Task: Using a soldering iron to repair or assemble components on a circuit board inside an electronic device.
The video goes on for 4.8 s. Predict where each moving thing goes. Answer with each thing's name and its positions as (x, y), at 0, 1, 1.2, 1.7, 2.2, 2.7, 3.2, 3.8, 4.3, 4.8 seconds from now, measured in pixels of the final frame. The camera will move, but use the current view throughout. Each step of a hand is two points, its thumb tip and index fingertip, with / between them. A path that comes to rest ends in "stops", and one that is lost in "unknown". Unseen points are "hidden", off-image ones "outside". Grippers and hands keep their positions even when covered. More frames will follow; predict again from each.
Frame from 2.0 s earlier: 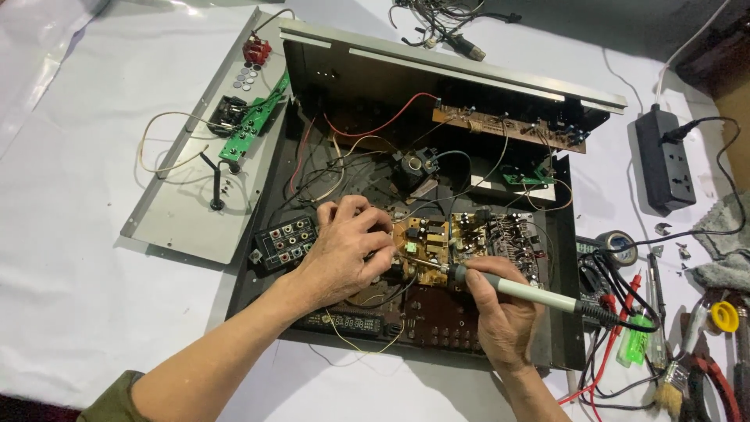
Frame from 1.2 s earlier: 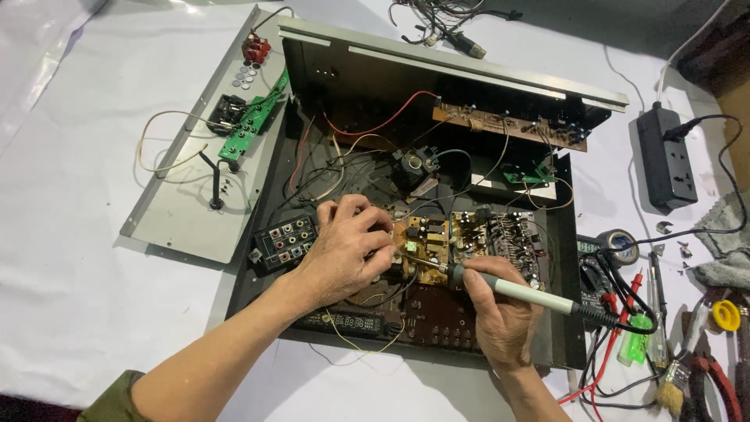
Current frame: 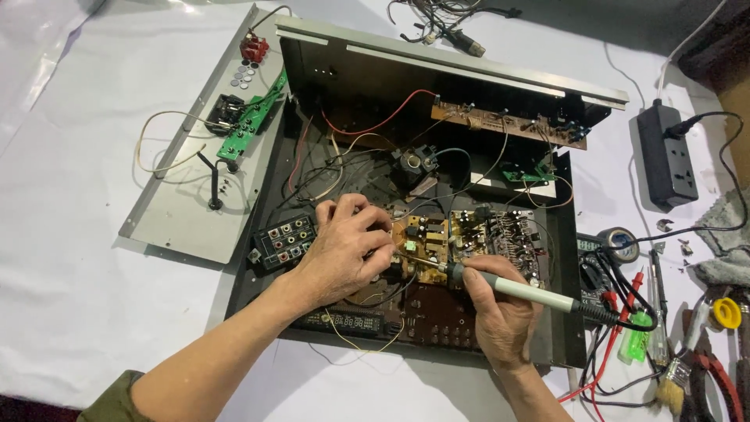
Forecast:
right hand: (469, 272)/(467, 266) (469, 273)/(466, 266) (464, 275)/(461, 268) (456, 282)/(456, 273) (468, 277)/(464, 266) stops

